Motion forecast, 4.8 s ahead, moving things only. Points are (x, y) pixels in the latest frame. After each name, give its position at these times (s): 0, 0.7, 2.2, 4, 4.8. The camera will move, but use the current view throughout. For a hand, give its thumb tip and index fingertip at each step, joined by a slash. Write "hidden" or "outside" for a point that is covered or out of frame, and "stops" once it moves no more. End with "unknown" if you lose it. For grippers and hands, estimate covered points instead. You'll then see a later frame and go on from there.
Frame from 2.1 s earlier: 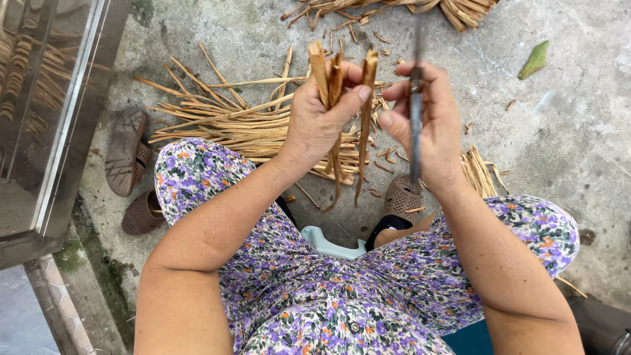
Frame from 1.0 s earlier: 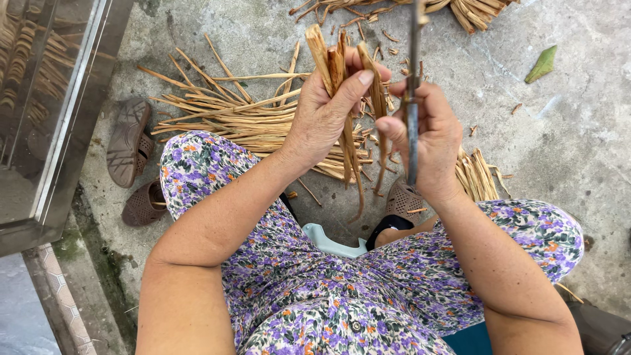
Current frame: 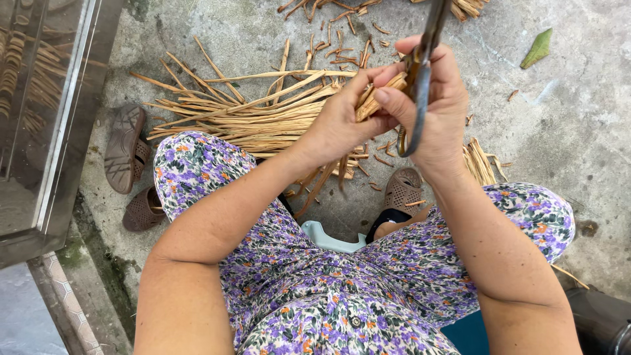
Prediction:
large metal scissors: (422, 61) (438, 57) (401, 67) outside (401, 57)
bunch of dried stalks: (363, 110) (352, 109) (334, 92) (617, 173) hidden
left hand: (395, 118)/(395, 62) (381, 105)/(372, 94) (339, 55)/(343, 51) (360, 87)/(364, 75) (379, 44)/(359, 25)
right hand: (377, 93)/(404, 47) (386, 91)/(414, 54) (359, 109)/(383, 67) outside (366, 75)/(370, 32)

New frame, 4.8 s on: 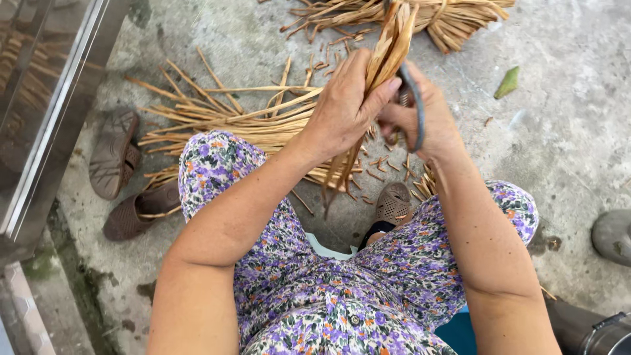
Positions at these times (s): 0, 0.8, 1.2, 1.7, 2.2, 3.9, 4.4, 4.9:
large metal scissors: (408, 91) (486, 69) (508, 63) (482, 75) (450, 107) hidden (588, 218) hidden
bunch of dried stalks: (375, 84) (405, 92) (392, 106) (370, 87) (358, 89) hidden outside hidden
left hand: (396, 80)/(380, 64) (416, 111)/(413, 68) (411, 115)/(409, 101) (388, 93)/(391, 83) (375, 95)/(375, 84) (383, 85)/(381, 56) (315, 88)/(308, 76) (300, 103)/(298, 90)
right hand: (378, 103)/(383, 68) (427, 84)/(465, 56) (452, 85)/(482, 52) (444, 104)/(456, 61) (433, 148)/(432, 107) unknown

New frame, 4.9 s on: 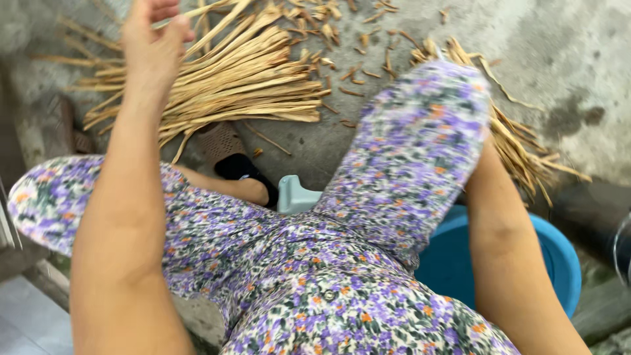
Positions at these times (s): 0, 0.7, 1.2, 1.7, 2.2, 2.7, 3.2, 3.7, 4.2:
bunch of dried stalks: hidden hidden (238, 10) outside outside outside outside outside outside
left hand: (184, 22)/(174, 2) (258, 80)/(252, 59) (245, 23)/(234, 18) (276, 6)/outside (331, 25)/outside outside outside outside outside
right hand: (440, 89)/(444, 68) (443, 20)/outside outside outside outside outside (284, 40)/outside (271, 40)/outside (293, 3)/outside

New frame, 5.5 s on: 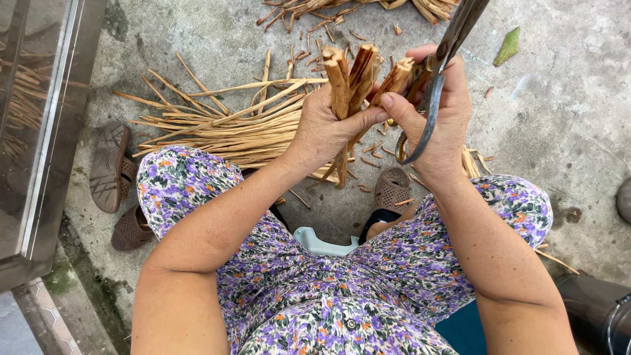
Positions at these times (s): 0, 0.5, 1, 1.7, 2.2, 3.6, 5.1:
large metal scissors: (439, 64) (443, 68) (382, 89) (382, 91) (431, 81) (383, 89) (415, 67)
bunch of dried stalks: (353, 104) (353, 107) (330, 96) (329, 94) (343, 101) (328, 96) (348, 112)
left hand: (381, 113)/(378, 90) (376, 107)/(380, 99) (349, 81)/(349, 69) (352, 80)/(352, 81) (366, 88)/(370, 77) (345, 77)/(347, 71) (382, 117)/(362, 73)
right hand: (383, 95)/(413, 65) (390, 95)/(424, 61) (350, 126)/(387, 71) (354, 124)/(374, 89) (385, 101)/(408, 70) (352, 124)/(381, 70) (374, 94)/(397, 63)

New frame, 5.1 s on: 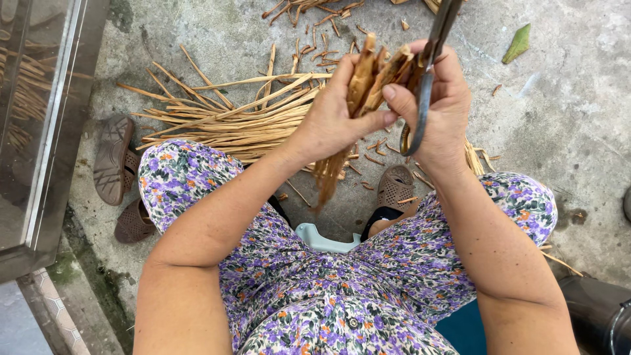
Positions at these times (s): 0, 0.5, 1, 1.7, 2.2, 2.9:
large metal scissors: (427, 61) (443, 57) (410, 72) (380, 79) (397, 78) (380, 67)
bunch of dried stalks: (357, 106) (355, 109) (341, 91) (334, 86) (336, 87) (340, 80)
left hand: (392, 113)/(372, 66) (379, 98)/(375, 77) (353, 69)/(354, 62) (345, 59)/(343, 55) (349, 65)/(351, 57) (358, 69)/(352, 32)
right hand: (384, 89)/(409, 57) (394, 86)/(424, 48) (367, 104)/(398, 52) (347, 120)/(377, 67) (365, 100)/(378, 78) (343, 110)/(367, 58)

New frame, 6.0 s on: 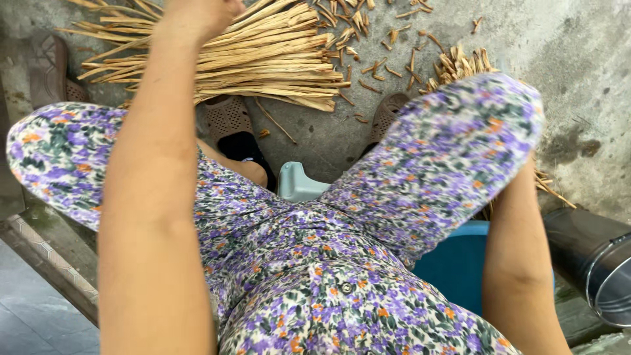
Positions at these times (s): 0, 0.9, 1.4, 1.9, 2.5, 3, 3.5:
bunch of dried stalks: hidden hidden outside outside outside (350, 18) outside
left hand: (246, 10)/(234, 2) (278, 37)/(272, 19) outside outside (382, 15)/outside (379, 11)/outside outside
right hand: (507, 85)/(512, 74) outside outside outside outside outside (326, 49)/outside

